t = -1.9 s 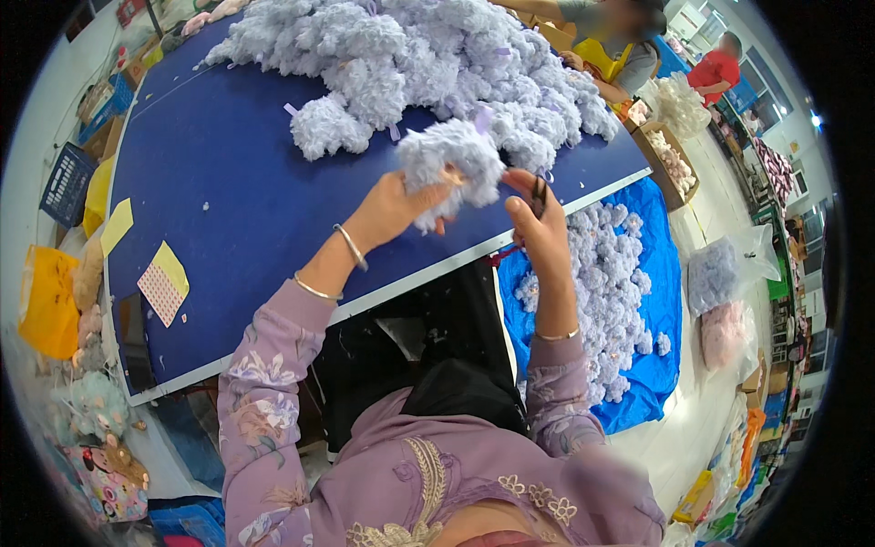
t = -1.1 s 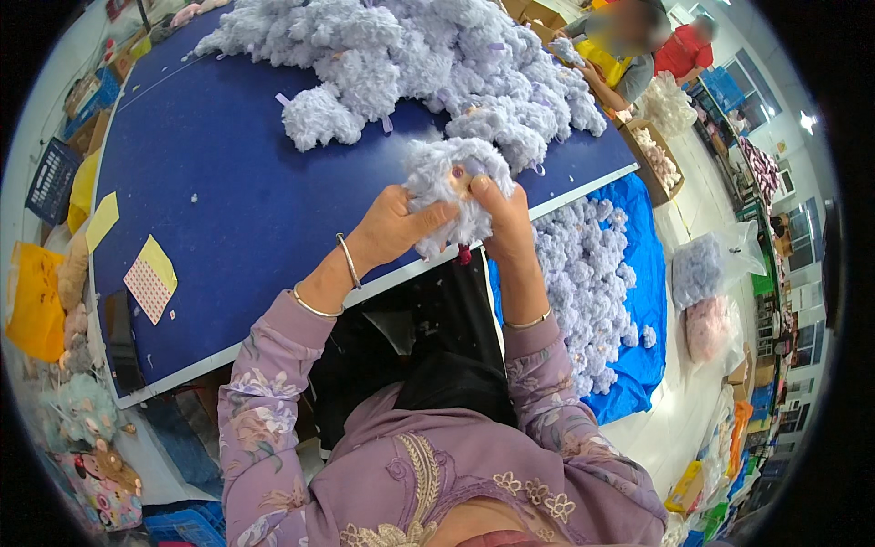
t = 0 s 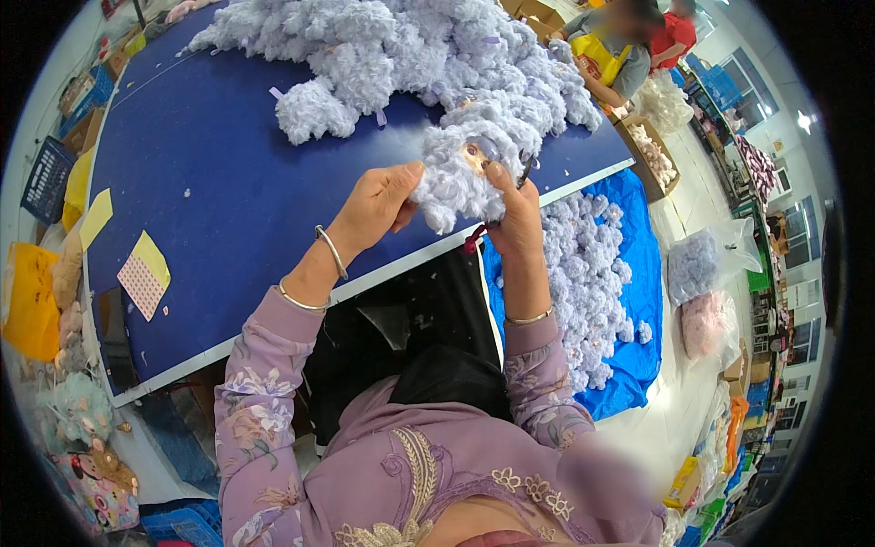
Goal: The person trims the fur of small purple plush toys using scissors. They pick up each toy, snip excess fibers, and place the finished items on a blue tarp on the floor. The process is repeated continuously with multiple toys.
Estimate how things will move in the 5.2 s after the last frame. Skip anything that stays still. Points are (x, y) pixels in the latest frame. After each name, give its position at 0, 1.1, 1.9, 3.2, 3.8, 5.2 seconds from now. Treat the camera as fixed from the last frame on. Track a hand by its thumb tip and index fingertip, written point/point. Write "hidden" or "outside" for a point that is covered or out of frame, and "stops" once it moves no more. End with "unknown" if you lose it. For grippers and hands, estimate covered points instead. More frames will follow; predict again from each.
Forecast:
fluffy purple plush toy: (462, 174) (448, 199) (683, 224) hidden hidden hidden
fluffy purple plush toy: (314, 112) (314, 112) (323, 110) (405, 202) (371, 240) (407, 200)
small black scissors: (524, 175) (507, 189) (605, 196) hidden hidden hidden
left hand: (417, 171)/(422, 195) (423, 164)/(433, 182) (319, 125)/(314, 92) (398, 222)/(396, 180) (381, 204)/(375, 170) (400, 237)/(401, 219)
right hand: (496, 165)/(481, 152) (471, 183)/(470, 180) (578, 187)/(582, 175) (426, 214)/(435, 190) (380, 250)/(389, 210) (409, 211)/(417, 187)

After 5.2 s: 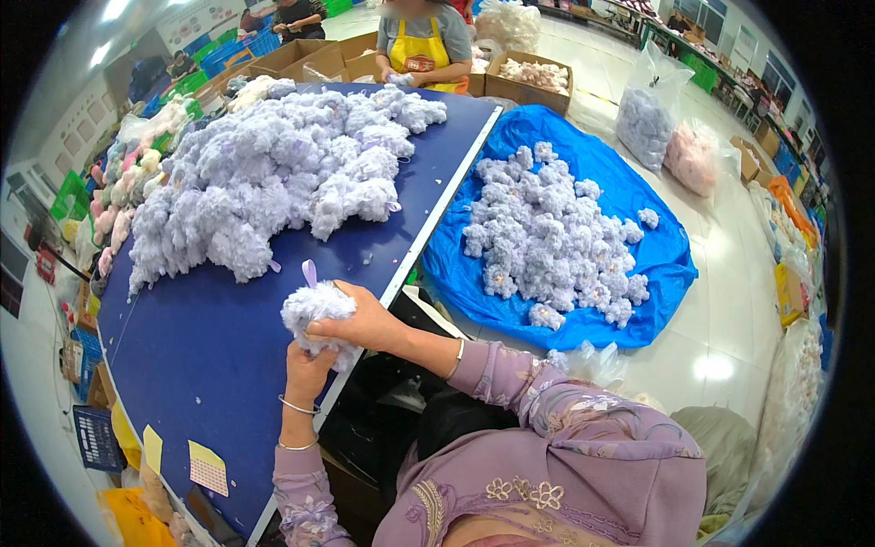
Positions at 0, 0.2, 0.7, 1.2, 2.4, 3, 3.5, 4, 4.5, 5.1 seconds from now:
fluffy purple plush toy: (319, 319) (312, 317) (314, 325) (308, 325) (304, 328) (313, 324) (321, 340) (319, 308) (312, 314) (320, 315)
left hand: (334, 346)/(332, 330) (332, 342)/(327, 323) (339, 343)/(329, 319) (336, 342)/(326, 322) (332, 343)/(323, 323) (340, 345)/(332, 324) (352, 355)/(344, 332) (302, 322)/(306, 310) (294, 326)/(307, 315) (304, 332)/(322, 320)
right hand: (311, 334)/(314, 308) (313, 330)/(319, 301) (318, 337)/(318, 305) (314, 340)/(311, 304) (316, 348)/(324, 316) (317, 343)/(335, 316) (327, 355)/(324, 335) (327, 329)/(337, 305) (330, 332)/(328, 311) (334, 337)/(340, 315)

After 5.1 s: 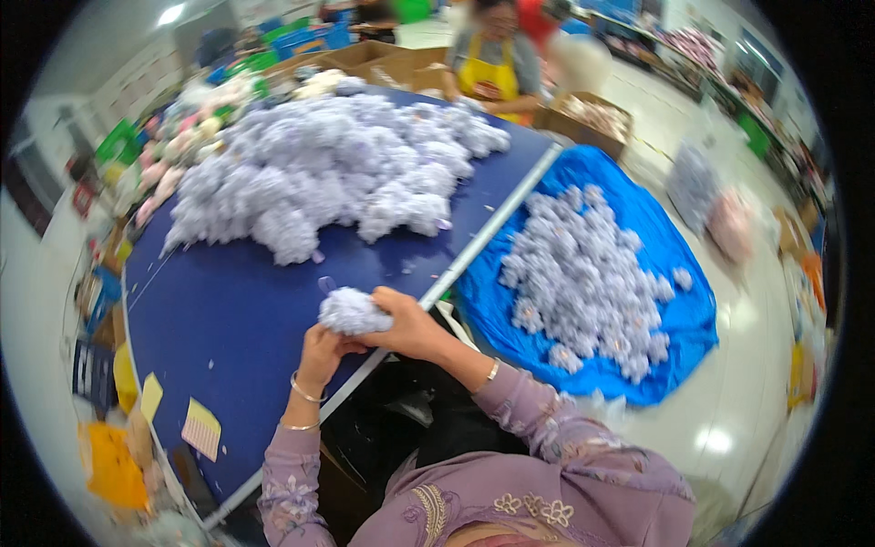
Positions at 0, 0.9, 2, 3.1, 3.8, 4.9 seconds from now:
fluffy purple plush toy: (353, 312) (347, 317) (337, 319) (342, 323) (346, 325) (354, 317)
left hand: (334, 325)/(353, 317) (331, 317)/(351, 303) stops
right hand: (362, 335)/(372, 315) (358, 338)/(357, 310) (351, 341)/(348, 314) (353, 344)/(351, 319) (357, 347)/(354, 322) (356, 335)/(358, 305)

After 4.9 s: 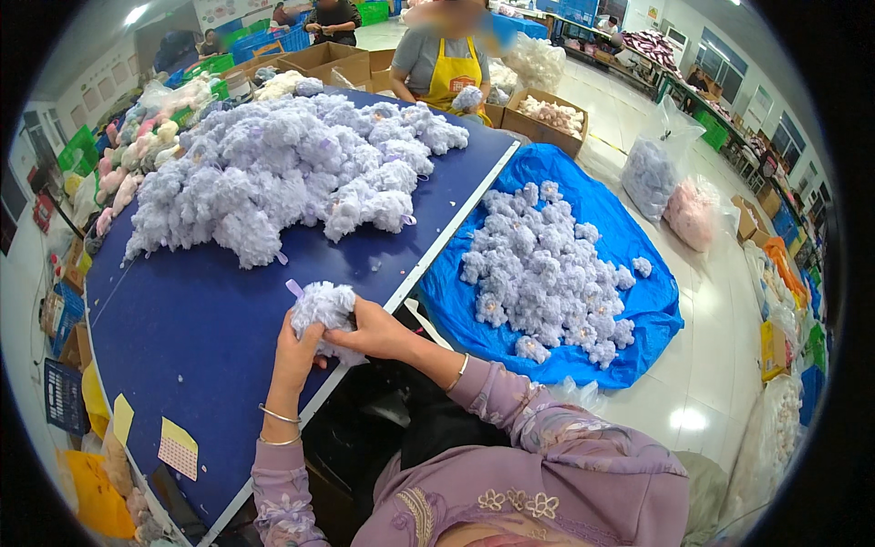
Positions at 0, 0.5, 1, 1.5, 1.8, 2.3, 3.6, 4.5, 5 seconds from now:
small black scissors: hidden (342, 330) (338, 332) (355, 311) (347, 298) (354, 285) stops
right hand: (330, 335)/(328, 305) (330, 345)/(325, 318) (330, 345)/(327, 323) (333, 326)/(340, 306) (327, 303)/(332, 291) (332, 291)/(336, 296) (331, 302)/(333, 302) stops

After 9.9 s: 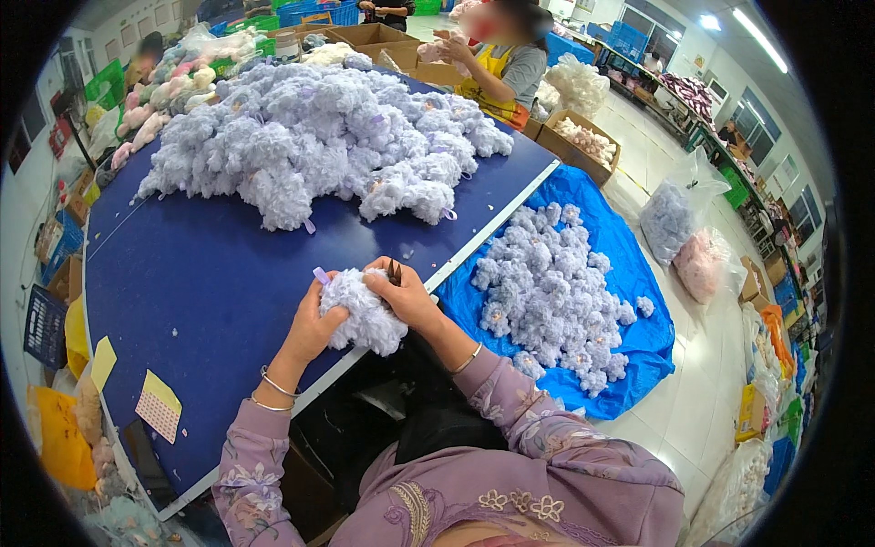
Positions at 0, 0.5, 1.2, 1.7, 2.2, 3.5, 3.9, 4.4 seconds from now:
small black scissors: (394, 273) (395, 273) (391, 275) (391, 276) (393, 274) (392, 275) (391, 274) (480, 97)
right hand: (366, 279)/(364, 278) (366, 278)/(366, 279) (364, 278)/(363, 279) (364, 279)/(362, 280) (365, 278)/(364, 279) (364, 279)/(362, 279) (364, 280)/(362, 279) (396, 155)/(395, 160)

